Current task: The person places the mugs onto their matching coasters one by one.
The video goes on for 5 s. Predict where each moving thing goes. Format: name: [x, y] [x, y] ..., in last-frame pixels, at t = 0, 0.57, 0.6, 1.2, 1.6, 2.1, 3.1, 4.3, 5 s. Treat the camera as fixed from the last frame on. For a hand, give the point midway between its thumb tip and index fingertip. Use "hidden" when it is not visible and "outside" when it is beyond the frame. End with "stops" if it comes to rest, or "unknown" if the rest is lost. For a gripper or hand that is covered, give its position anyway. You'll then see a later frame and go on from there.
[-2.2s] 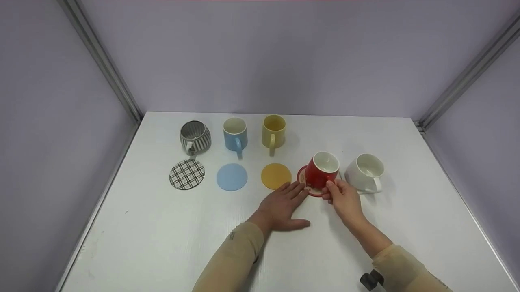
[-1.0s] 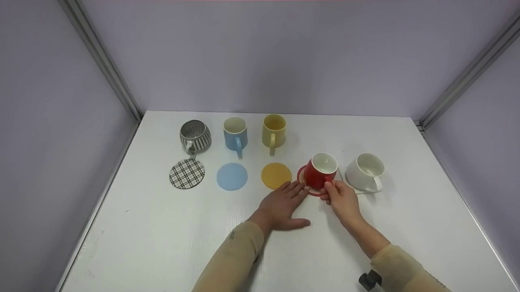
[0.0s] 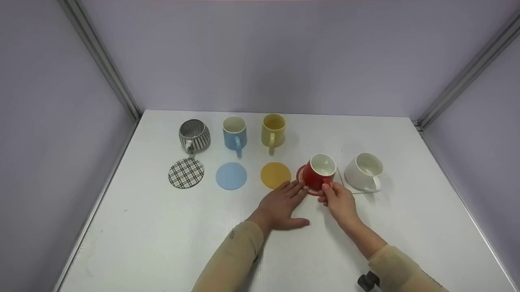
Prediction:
right hand: [321, 187] [321, 188] [321, 188] [321, 187] [321, 188] [322, 186] [328, 150] [282, 136] [278, 137]

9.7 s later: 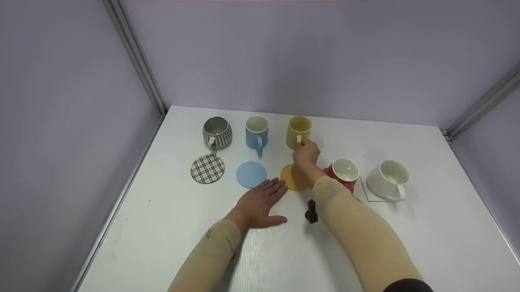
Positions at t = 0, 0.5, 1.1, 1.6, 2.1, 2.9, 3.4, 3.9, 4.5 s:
yellow mug: [298, 132] [298, 130] [299, 129] [300, 129] [302, 128] [300, 134] [302, 140] [302, 149] [303, 158]
right hand: [295, 143] [294, 141] [296, 140] [297, 141] [296, 142] [296, 148] [298, 156] [298, 165] [299, 172]

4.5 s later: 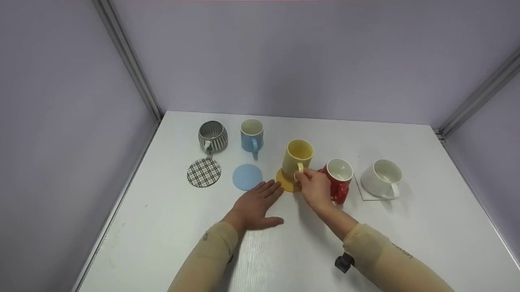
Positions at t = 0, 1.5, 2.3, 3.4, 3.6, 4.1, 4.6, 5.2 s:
right hand: [294, 174] [292, 181] [292, 183] [289, 185] stops

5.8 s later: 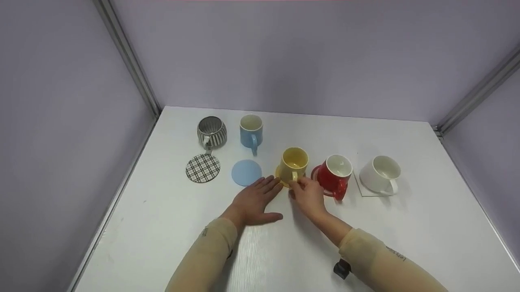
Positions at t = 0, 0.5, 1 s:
left hand: [281, 199] [281, 199] [273, 191]
right hand: [288, 182] [288, 180] [296, 175]

